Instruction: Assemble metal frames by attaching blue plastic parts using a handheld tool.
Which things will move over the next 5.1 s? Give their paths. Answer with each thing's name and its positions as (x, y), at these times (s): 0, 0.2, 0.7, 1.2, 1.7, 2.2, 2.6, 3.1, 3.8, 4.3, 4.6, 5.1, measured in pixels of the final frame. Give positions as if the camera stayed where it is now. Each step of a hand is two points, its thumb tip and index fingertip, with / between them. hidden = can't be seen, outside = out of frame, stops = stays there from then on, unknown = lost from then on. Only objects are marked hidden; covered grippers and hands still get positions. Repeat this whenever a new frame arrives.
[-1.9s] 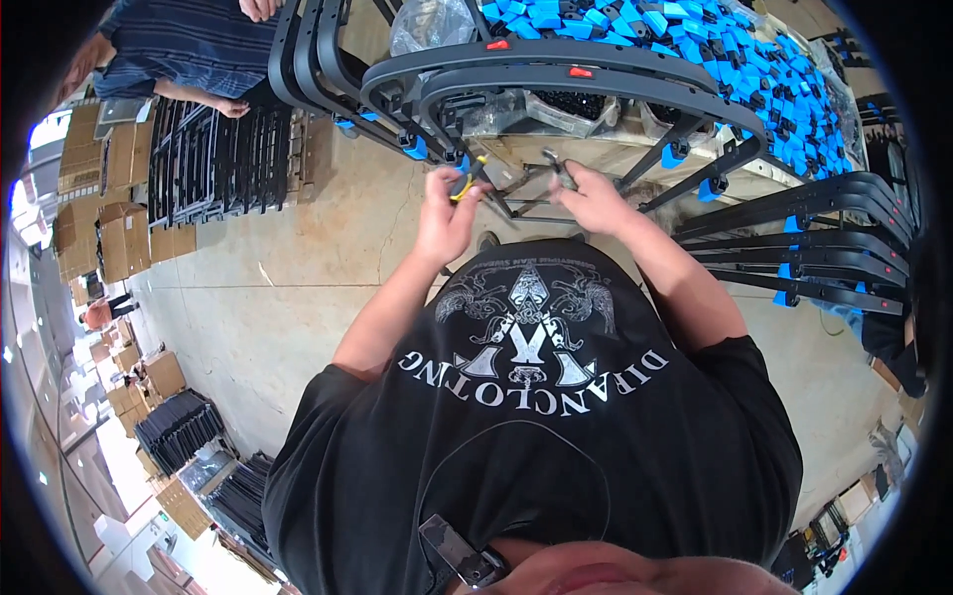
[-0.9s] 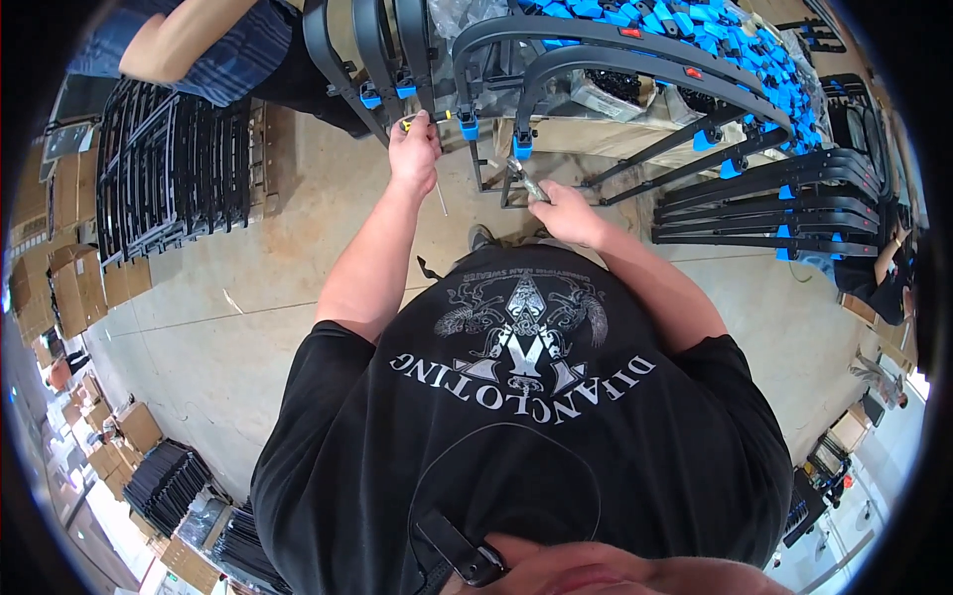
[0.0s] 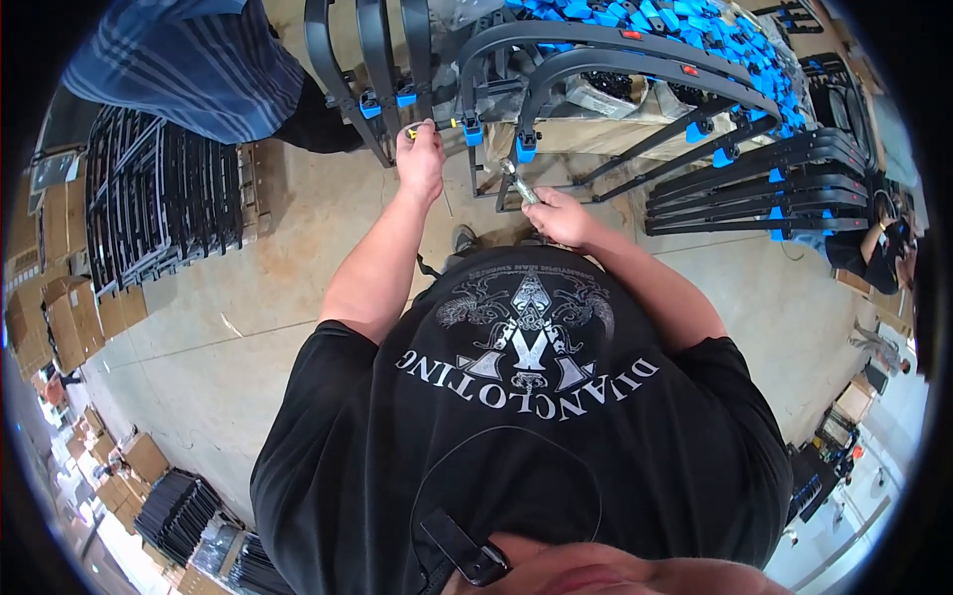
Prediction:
silver ratchet wrench: (524, 190) (525, 188) (492, 149) (482, 164) (480, 174) (481, 157) (479, 148) (486, 171) (486, 174) (475, 150) stops
right hand: (524, 211)/(529, 215) (524, 209)/(526, 213) (490, 174)/(493, 170) (472, 179)/(477, 182) (466, 172)/(466, 179) (476, 178)/(479, 180) (489, 164)/(497, 163) (468, 157)/(467, 169) (470, 162)/(468, 172) (476, 174)/(480, 174) (485, 163)/(496, 154) (474, 173)/(491, 161)

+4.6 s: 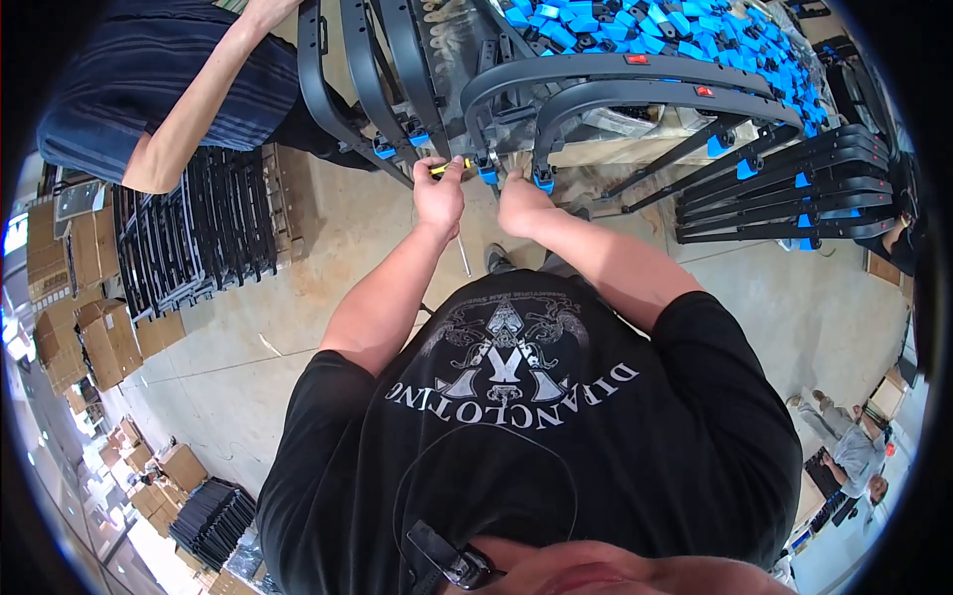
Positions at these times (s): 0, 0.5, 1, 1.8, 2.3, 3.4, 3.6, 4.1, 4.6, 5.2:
yellow and black T-handle hex key: (445, 168) (444, 169) (447, 168) (453, 170) (447, 169) (494, 193) (495, 191) (502, 183) (505, 171) (502, 175)
silver ratchet wrench: (497, 181) (498, 186) (501, 187) (507, 190) (507, 187) (570, 192) (571, 192) (578, 211) (577, 217) (563, 193)
left hand: (457, 163)/(443, 166) (456, 162)/(444, 164) (458, 159)/(446, 164) (481, 189)/(467, 190) (473, 177)/(467, 179) (491, 177)/(496, 182) (490, 180)/(496, 184) (490, 168)/(501, 179) (492, 164)/(501, 177) (490, 171)/(503, 184)
right hand: (506, 199)/(516, 187) (495, 211)/(512, 195) (488, 210)/(511, 194) (505, 211)/(518, 197) (504, 208)/(510, 199) (569, 204)/(569, 203) (570, 205)/(569, 204) (568, 222)/(568, 226) (569, 233)/(567, 235) (554, 204)/(554, 210)

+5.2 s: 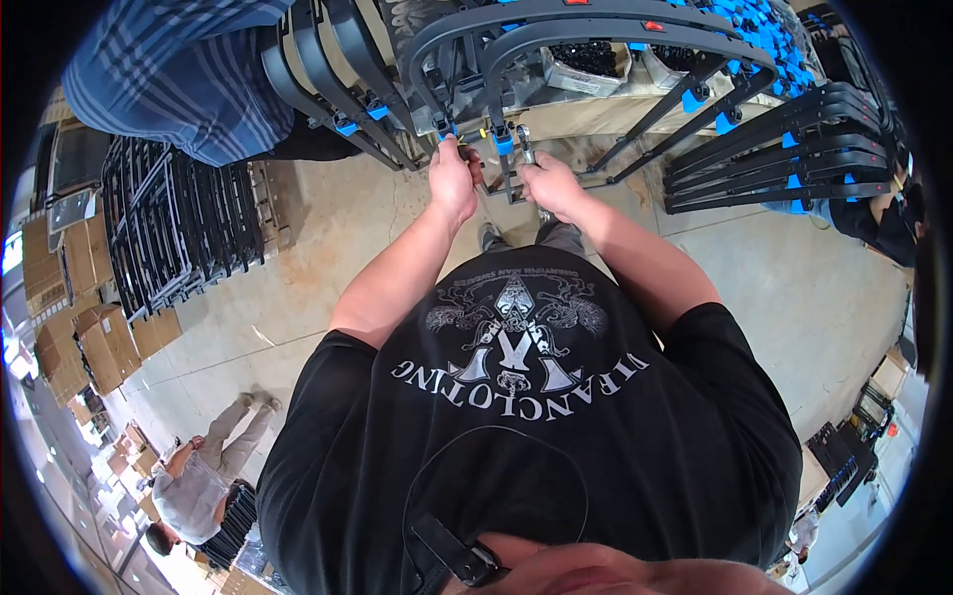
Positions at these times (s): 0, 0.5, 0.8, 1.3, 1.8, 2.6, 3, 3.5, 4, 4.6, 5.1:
silver ratchet wrench: (529, 155) (511, 177) (518, 189) (526, 187) (524, 174) (519, 193) (525, 192) (523, 161) (528, 187) (517, 143) (517, 154)
left hand: (450, 137)/(464, 149) (457, 132)/(465, 153) (464, 129)/(468, 150) stops
right hand: (519, 166)/(521, 172) (497, 171)/(509, 180) (509, 151)/(516, 156) (513, 159)/(515, 165) (507, 159)/(508, 171) (509, 153)/(515, 156) (506, 156)/(512, 167) (514, 155)/(519, 158) (507, 168)/(517, 183) (513, 167)/(528, 156) (514, 182)/(528, 154)

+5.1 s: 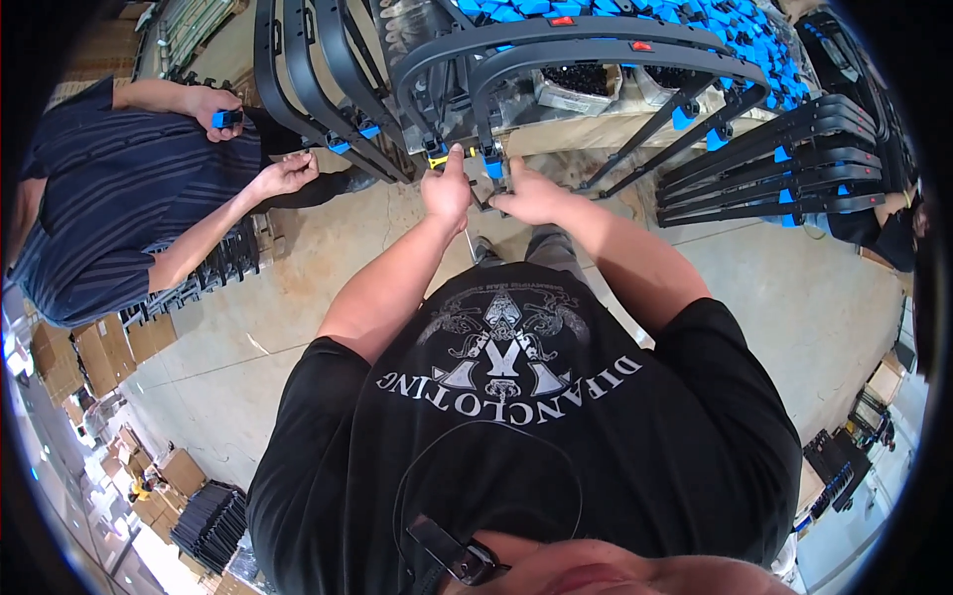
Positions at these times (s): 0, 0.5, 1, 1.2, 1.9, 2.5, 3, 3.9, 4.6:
yellow and black T-handle hex key: (445, 159) (450, 159) (448, 160) (420, 163) (690, 170) (744, 135) (726, 130) stops
silver ratchet wrench: (508, 173) (512, 180) (521, 178) (584, 194) (653, 154) (698, 160) (719, 167) (705, 175) (720, 170)
left hand: (457, 149)/(461, 177) (486, 183)/(478, 189) (471, 178)/(469, 188) (448, 170)/(455, 185) (669, 174)/(665, 176) (713, 148)/(694, 126) (730, 148)/(725, 148) (712, 161)/(700, 159) (729, 161)/(724, 167)
right hand: (505, 201)/(519, 172) (499, 214)/(522, 193) (512, 193)/(517, 197) (572, 205)/(572, 205) (683, 169)/(663, 156) (742, 132)/(735, 133) (734, 121)/(722, 128) (732, 122)/(722, 137) (728, 121)/(715, 135)

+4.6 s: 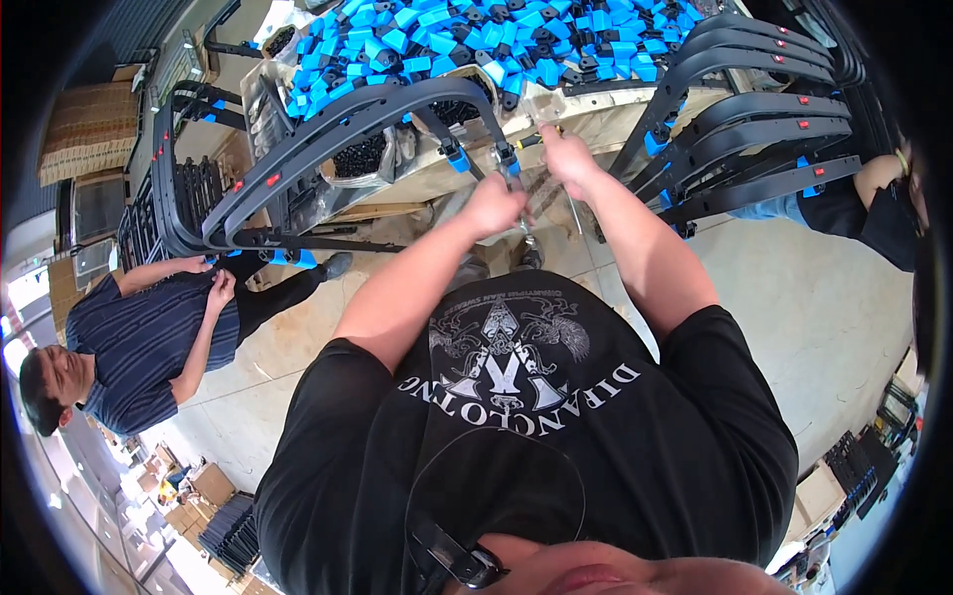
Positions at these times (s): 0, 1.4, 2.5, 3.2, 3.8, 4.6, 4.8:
yellow and black T-handle hex key: (542, 137) (545, 137) (549, 138) (549, 138) (515, 71) (518, 148) (528, 148)
silver ratchet wrench: (515, 201) (512, 192) (515, 189) (505, 189) (301, 168) (436, 185) (430, 178)
black metal frame with blue parts: (276, 181) (276, 181) (276, 181) (276, 181) (243, 207) (353, 373) (353, 373)
left hand: (525, 186)/(526, 194) (518, 193)/(511, 196) (523, 189)/(513, 194) (512, 195)/(505, 192) (306, 190)/(287, 161) (446, 199)/(444, 188) (442, 192)/(428, 171)
right hand: (543, 129)/(541, 150) (527, 143)/(537, 158) (527, 147)/(537, 154) (547, 180)/(549, 182) (520, 99)/(509, 101) (514, 169)/(516, 164) (507, 156)/(521, 142)

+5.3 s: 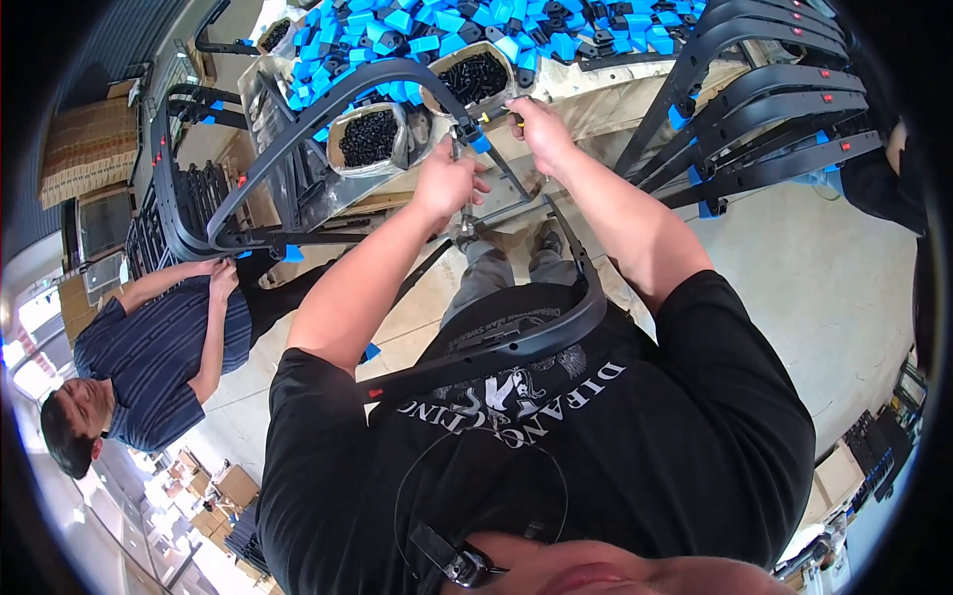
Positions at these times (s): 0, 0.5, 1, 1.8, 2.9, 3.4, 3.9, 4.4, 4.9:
silver ratchet wrench: (462, 181) (465, 177) (467, 171) (485, 193) (462, 167) (453, 161) (486, 184) (479, 171) (480, 188)
left hand: (472, 163)/(455, 137) (471, 146)/(479, 145) (473, 145)/(479, 146) (484, 173)/(480, 173) (472, 154)/(478, 156) (473, 167)/(465, 166) (480, 160)/(478, 164) (487, 163)/(484, 171) (482, 171)/(471, 174)
right hand: (511, 98)/(509, 111) (513, 90)/(506, 106) (515, 91)/(512, 110) (503, 104)/(500, 128) (487, 115)/(501, 130) (482, 116)/(497, 132) (484, 118)/(500, 131) (486, 116)/(501, 129) (478, 118)/(494, 132)

